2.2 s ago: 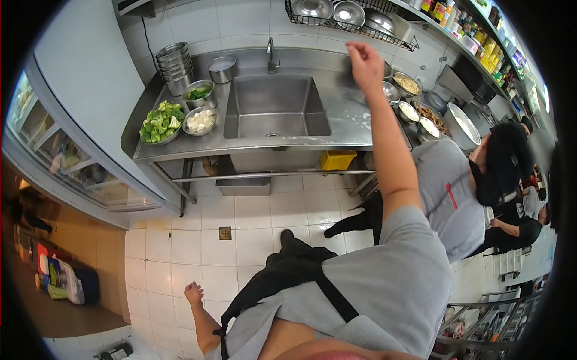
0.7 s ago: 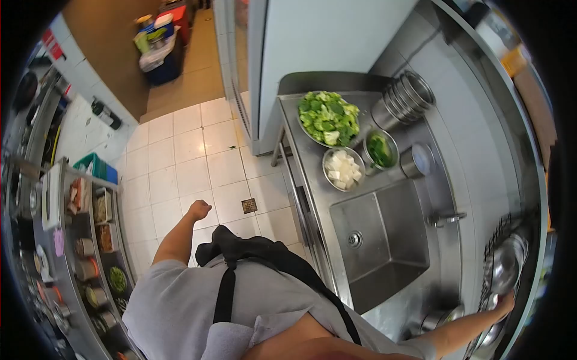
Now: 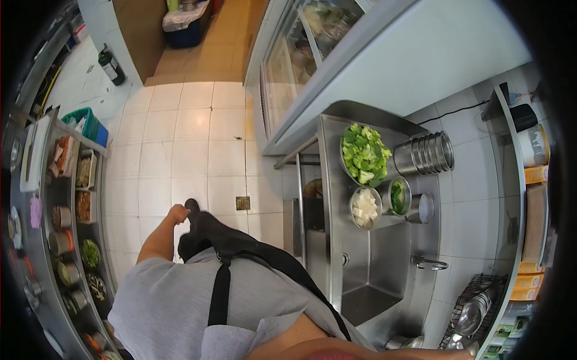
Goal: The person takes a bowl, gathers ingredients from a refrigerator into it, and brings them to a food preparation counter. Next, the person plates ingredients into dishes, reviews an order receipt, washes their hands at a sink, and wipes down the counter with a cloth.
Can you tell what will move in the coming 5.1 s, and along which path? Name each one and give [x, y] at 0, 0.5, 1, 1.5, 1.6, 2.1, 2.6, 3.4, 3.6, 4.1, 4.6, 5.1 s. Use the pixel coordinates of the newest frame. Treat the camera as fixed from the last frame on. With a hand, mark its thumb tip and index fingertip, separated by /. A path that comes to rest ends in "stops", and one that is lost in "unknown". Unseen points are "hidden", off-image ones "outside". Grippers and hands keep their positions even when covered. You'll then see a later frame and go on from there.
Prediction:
small steel mixing bowl: [463, 347] [266, 121] [194, 67] [195, 30] [199, 24] [225, 15] [230, 24] [246, 26] [257, 28] [265, 29] [279, 28] [301, 30]
glass refrigerator door: [298, 63] [298, 63] [298, 63] [345, 54] [344, 48] outside outside stops
handful of pale raw meat pieces: hidden hidden hidden [338, 23] [338, 23] [338, 23] [338, 23] [338, 23] [338, 23] [336, 25] [339, 23] [337, 0]
left hand: [189, 208]/[185, 216] [180, 105]/[189, 119] [186, 56]/[191, 53] [189, 21]/[194, 20] [194, 13]/[199, 13] [220, 2]/[227, 3] [228, 7]/[238, 11] [244, 9]/[254, 13] [254, 11]/[264, 14] [263, 12]/[272, 15] [277, 8]/[288, 12] [305, 4]/[304, 16]
right hand: [472, 358]/outside [263, 126]/[266, 120] [227, 43]/[229, 35] [281, 7]/[284, 8] [280, 8]/[284, 9] [223, 10]/[229, 12] [172, 66]/[180, 72] [284, 11]/[297, 12] [324, 18]/[340, 14] [326, 27]/[340, 27] [334, 21]/[343, 28] outside/[341, 2]

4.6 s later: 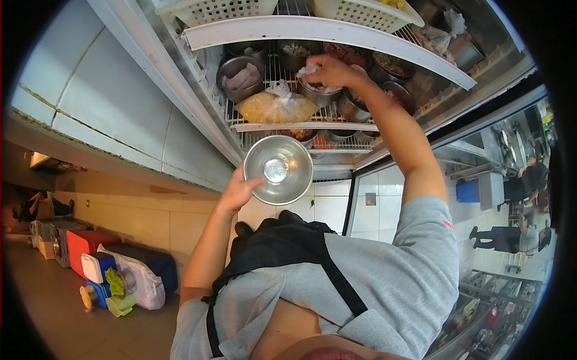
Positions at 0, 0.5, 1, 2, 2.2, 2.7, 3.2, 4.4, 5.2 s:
small steel mixing bowl: [278, 170] [303, 139] [307, 142] [290, 165] [260, 195] [235, 224] [245, 203] [288, 175] [278, 169]
handful of pale raw meat pieces: [310, 73] [327, 64] [305, 147] [290, 166] [263, 196] [240, 224] [248, 204] [289, 182] [280, 173]
plastic tub with orange lid: hidden hidden hidden hidden hidden [331, 145] [335, 181] [262, 219] [262, 217]
left hand: [263, 177]/[260, 155] [280, 125]/[284, 129] [275, 123]/[288, 126] [272, 158]/[272, 153] [247, 191]/[250, 188] [224, 224]/[225, 220] [234, 205]/[236, 200] [276, 176]/[279, 171] [265, 170]/[264, 162]
right hand: [303, 80]/[307, 69] [308, 57]/[315, 57] [313, 129]/[305, 117] [341, 165]/[337, 157] [341, 180]/[344, 178] [331, 146]/[330, 147] [341, 194]/[342, 193] [474, 42]/[469, 23] [455, 1]/outside

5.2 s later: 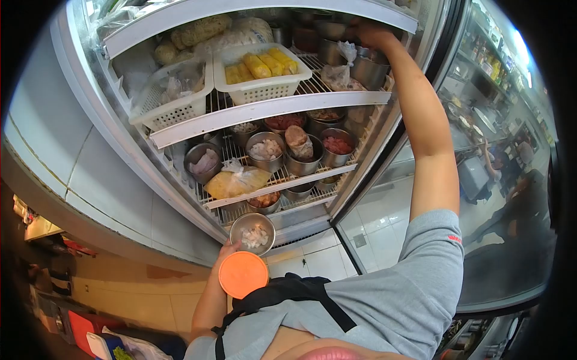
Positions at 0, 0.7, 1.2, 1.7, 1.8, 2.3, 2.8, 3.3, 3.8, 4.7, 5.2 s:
small steel mixing bowl: [252, 234] [256, 225] [249, 226] [253, 225] [253, 224] [252, 223] [254, 224] [268, 230] [311, 285] outside outside
glass refrigerator door: [487, 171] [487, 171] [487, 171] [487, 171] [487, 171] [487, 171] [487, 171] [487, 171] [487, 171] [487, 171] [464, 211]
handful of pale raw meat pieces: [254, 237] [257, 229] [250, 230] [253, 227] [254, 226] [254, 224] [255, 227] [269, 232] [308, 287] outside outside
plastic tub with orange lid: [243, 274] [243, 264] [240, 265] [242, 263] [243, 262] [242, 261] [244, 263] [245, 266] [268, 293] outside outside
wide shallow steel bowl of food: [341, 30] [241, 42] [241, 42] [241, 42] [241, 42] [241, 42] [241, 42] [241, 42] hidden hidden hidden
handful of white squid pieces: hidden hidden hidden hidden hidden hidden [340, 35] [387, 52] [355, 342] outside outside
left hand: [241, 237]/[239, 231] [244, 227]/[242, 221] [237, 228]/[235, 223] [241, 226]/[239, 222] [242, 226]/[239, 222] [242, 224]/[240, 220] [243, 226]/[241, 220] [255, 230]/[255, 223] [301, 277]/[308, 269] outside outside
right hand: [348, 28]/[348, 26] [302, 24]/[300, 16] [303, 42]/[309, 30] [312, 42]/[330, 48] [313, 45]/[326, 48] [306, 43]/[315, 37] [344, 38]/[326, 26] [376, 34]/[374, 43] [362, 330]/[357, 332] outside outside

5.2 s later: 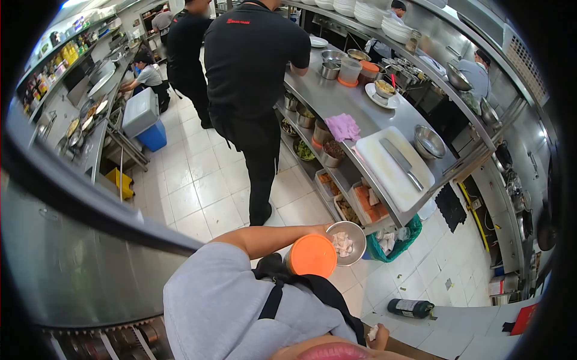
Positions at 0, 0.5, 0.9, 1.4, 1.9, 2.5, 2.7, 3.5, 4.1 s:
small steel mixing bowl: [344, 243] [311, 218] [321, 228] [291, 268] [244, 314] [181, 276] [154, 246] [127, 160] [142, 122]
glass refrigerator door: [86, 252] [80, 284] outside outside outside outside outside hidden hidden
handful of pale raw meat pieces: [342, 244] [310, 219] [319, 228] [292, 267] [244, 314] [182, 278] [157, 248] [127, 162] [142, 124]
plastic tub with orange lid: [312, 256] [284, 237] [297, 250] [294, 307] [265, 341] [194, 309] [162, 280] [118, 182] [129, 138]
handful of white squid pieces: [372, 333] [373, 311] [387, 275] [380, 251] [301, 257] [284, 248] [268, 234] [193, 208] [176, 189]
left hand: [334, 239]/[342, 225] [301, 220]/[308, 210] [310, 229]/[314, 216] [283, 280]/[272, 266] [240, 326]/[227, 316] [178, 290]/[174, 278] [150, 258]/[150, 250] [120, 165]/[124, 162] [134, 126]/[138, 126]
right hand: [379, 321]/[376, 323] [379, 299]/[375, 302] [389, 261]/[387, 265] [373, 241]/[374, 245] [288, 252]/[291, 256] [274, 240]/[275, 245] [261, 227]/[261, 231] [191, 199]/[190, 203] [178, 181]/[176, 184]

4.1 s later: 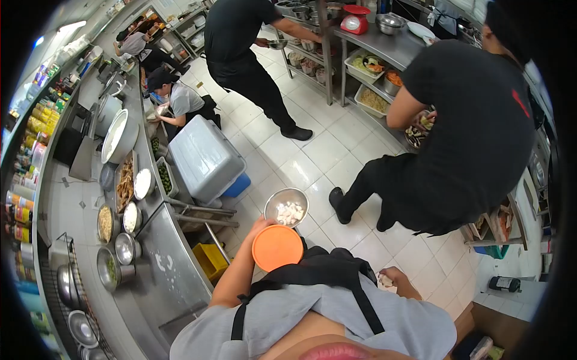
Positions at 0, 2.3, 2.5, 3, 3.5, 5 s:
small steel mixing bowl: [286, 208] [211, 77] [209, 75] [202, 66] [211, 52] hidden
handful of pale raw meat pieces: [289, 212] [213, 77] [212, 76] [203, 67] [212, 53] hidden
plastic tub with orange lid: [277, 248] [214, 94] [212, 92] [199, 81] [202, 66] hidden
handful of white squid pieces: [386, 283] [311, 89] [308, 87] [283, 86] [259, 98] [271, 31]
left hand: [274, 221]/[276, 213] [207, 79]/[207, 81] [206, 79]/[206, 80] [196, 70]/[198, 70] [204, 55]/[208, 54] unknown
right hand: [380, 271]/[379, 275] [304, 87]/[306, 90] [299, 85]/[303, 88] [277, 84]/[279, 87] [256, 95]/[258, 99] [272, 29]/[272, 31]

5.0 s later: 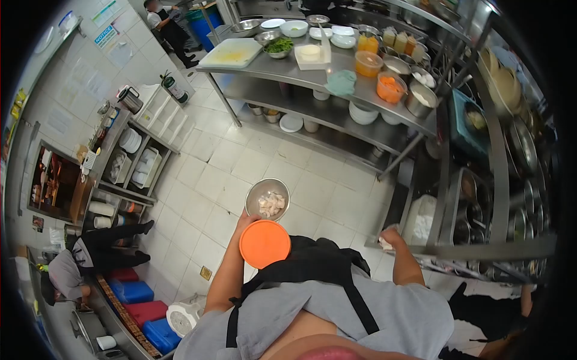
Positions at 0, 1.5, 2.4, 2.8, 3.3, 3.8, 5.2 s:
small steel mixing bowl: hidden [254, 53] [249, 47] [253, 46] [241, 37] [267, 28] [264, 18]
handful of pale raw meat pieces: hidden [256, 60] [253, 53] [257, 51] [243, 41] [268, 31] hidden
plastic tub with orange lid: hidden [243, 53] [247, 43] [251, 46] [261, 36] stops
handful of white squid pieces: [384, 242] [339, 136] [345, 129] [346, 129] hidden hidden hidden
right hand: [380, 233]/[381, 237] [337, 129]/[336, 132] [340, 124]/[340, 126] [343, 124]/[342, 128] [338, 137]/[336, 141] [314, 160]/[311, 161] [297, 170]/[292, 171]

